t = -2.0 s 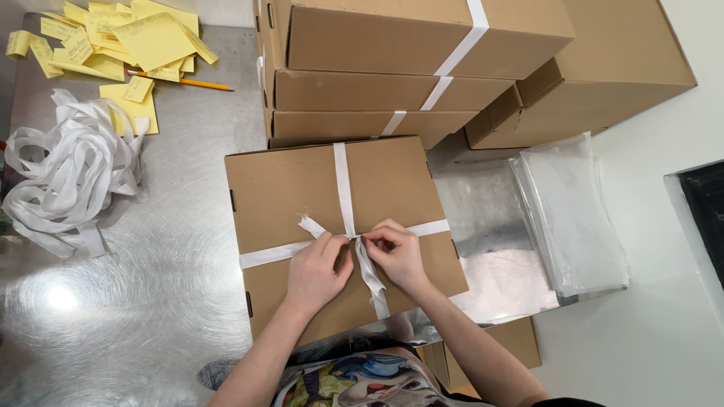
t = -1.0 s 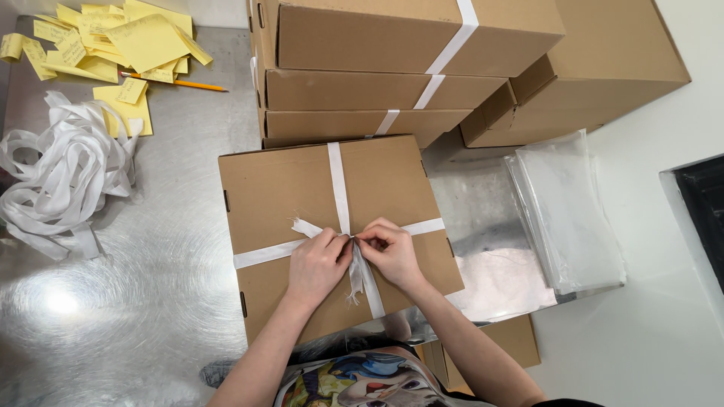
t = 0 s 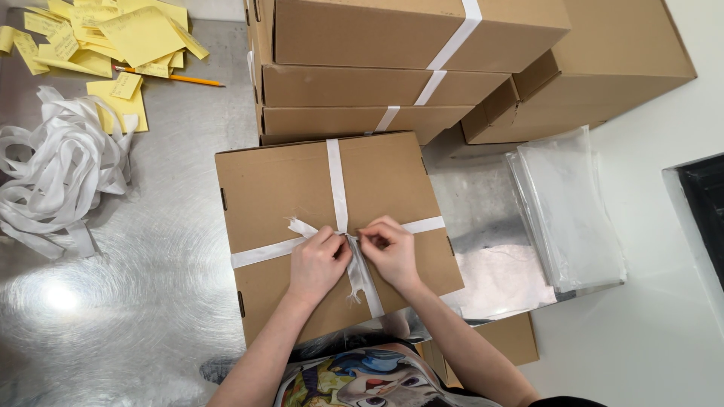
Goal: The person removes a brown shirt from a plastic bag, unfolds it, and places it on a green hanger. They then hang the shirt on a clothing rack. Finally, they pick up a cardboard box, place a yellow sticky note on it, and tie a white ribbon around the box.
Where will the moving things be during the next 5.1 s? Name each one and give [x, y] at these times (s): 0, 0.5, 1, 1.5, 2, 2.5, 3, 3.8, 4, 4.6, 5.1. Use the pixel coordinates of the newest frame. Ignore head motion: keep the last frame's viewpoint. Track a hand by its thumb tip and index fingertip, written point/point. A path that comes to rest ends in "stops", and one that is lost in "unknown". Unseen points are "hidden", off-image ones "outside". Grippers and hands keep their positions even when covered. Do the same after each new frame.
white ribbon: [350, 237] [345, 234] [345, 236] [347, 236] [349, 235] [353, 232] [357, 229] [358, 232] [357, 232] [374, 241] [374, 236]
left hand: [341, 242]/[342, 247] [342, 241]/[343, 244] [341, 243]/[343, 243] [341, 242]/[341, 243] [337, 240]/[337, 242] [337, 241]/[336, 241] [337, 239]/[334, 240] [341, 253]/[335, 239] [324, 253]/[316, 230] [332, 259]/[319, 266] [354, 259]/[342, 267]
right hand: [362, 237]/[360, 233] [356, 240]/[349, 233] [357, 239]/[351, 239] [356, 240]/[353, 240] [362, 237]/[359, 235] [373, 238]/[371, 224] [382, 222]/[380, 218] [427, 195]/[426, 181] [383, 244]/[398, 242] [400, 289]/[404, 292] [396, 249]/[396, 230]

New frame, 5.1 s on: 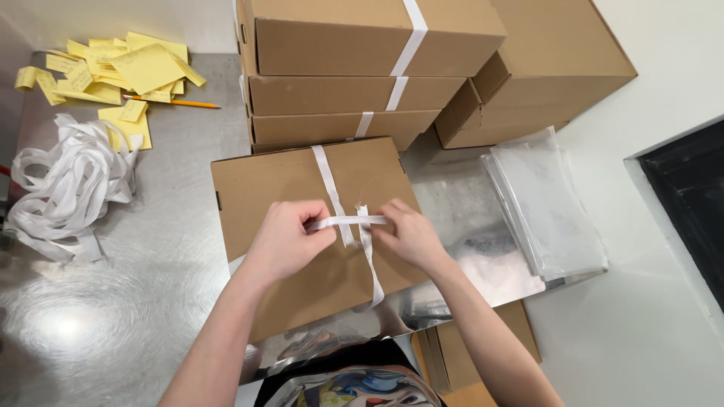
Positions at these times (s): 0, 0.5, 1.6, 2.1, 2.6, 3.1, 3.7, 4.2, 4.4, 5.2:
white ribbon: [351, 220] [364, 186] [418, 128] [406, 144] [419, 180] [501, 145] [404, 177] [433, 198] [424, 184] [430, 163]
left hand: [330, 234]/[320, 241] [261, 237]/[264, 264] [415, 147]/[422, 185] [409, 106]/[411, 147] [406, 242]/[389, 173] [383, 189]/[401, 197] [318, 157]/[281, 216] [440, 88]/[434, 153] [490, 100]/[489, 142] [347, 244]/[290, 170]
right hand: [374, 236]/[374, 220] [454, 144]/[456, 184] [443, 55]/[415, 91] [330, 246]/[313, 224] [440, 66]/[460, 148] [672, 4]/[649, 96] [518, 106]/[509, 131] [445, 214]/[432, 125] [381, 229]/[359, 167] [433, 174]/[458, 189]

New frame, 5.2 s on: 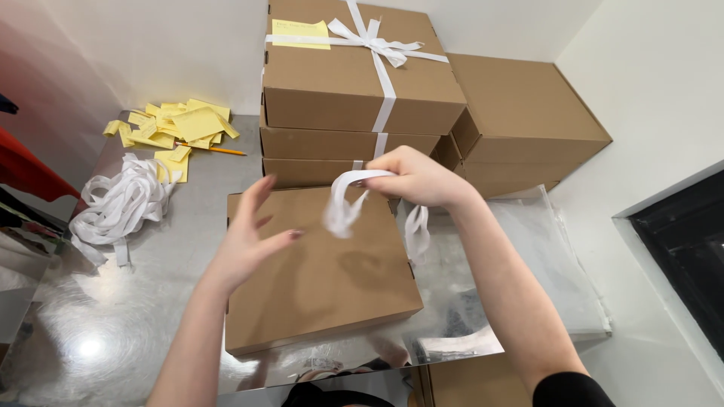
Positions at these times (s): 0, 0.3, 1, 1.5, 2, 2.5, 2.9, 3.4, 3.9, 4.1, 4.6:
white ribbon: [368, 177] [333, 197] [364, 182] [332, 204] [334, 211] [321, 221] [329, 246] [321, 270] [140, 247] [79, 239] [101, 212]
left hand: [302, 233]/[271, 179] [404, 248]/[398, 208] [350, 182]/[345, 191] [334, 167]/[324, 154] [329, 172]/[342, 178] [315, 178]/[316, 186] [331, 218]/[329, 210] [343, 247]/[330, 284] [149, 246]/[148, 262] [97, 237]/[99, 256] [122, 183]/[98, 183]
right hand: [370, 186]/[389, 198] [328, 201]/[340, 210] [396, 193]/[390, 198] [355, 248]/[342, 237] [358, 271]/[349, 232] [322, 287]/[317, 269] [371, 260]/[372, 257] [341, 258]/[338, 247] [261, 260]/[256, 237] [247, 249]/[242, 231] [250, 219]/[245, 210]

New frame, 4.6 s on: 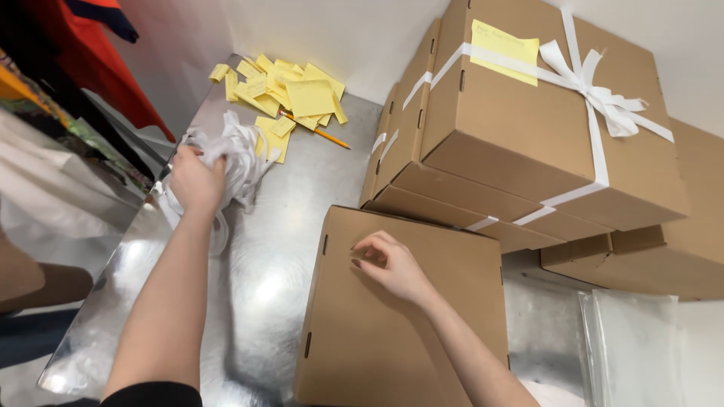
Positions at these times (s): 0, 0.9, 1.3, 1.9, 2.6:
white ribbon: [192, 187] [194, 199] [209, 206] stops
left hand: [221, 159]/[197, 155] [257, 160]/[218, 137] [363, 246]/[333, 215] [370, 263]/[337, 230] [362, 255]/[320, 230]
right hand: [360, 266]/[356, 251] [370, 260]/[365, 248] [423, 262]/[428, 242] [478, 277]/[504, 276] [477, 278]/[493, 287]

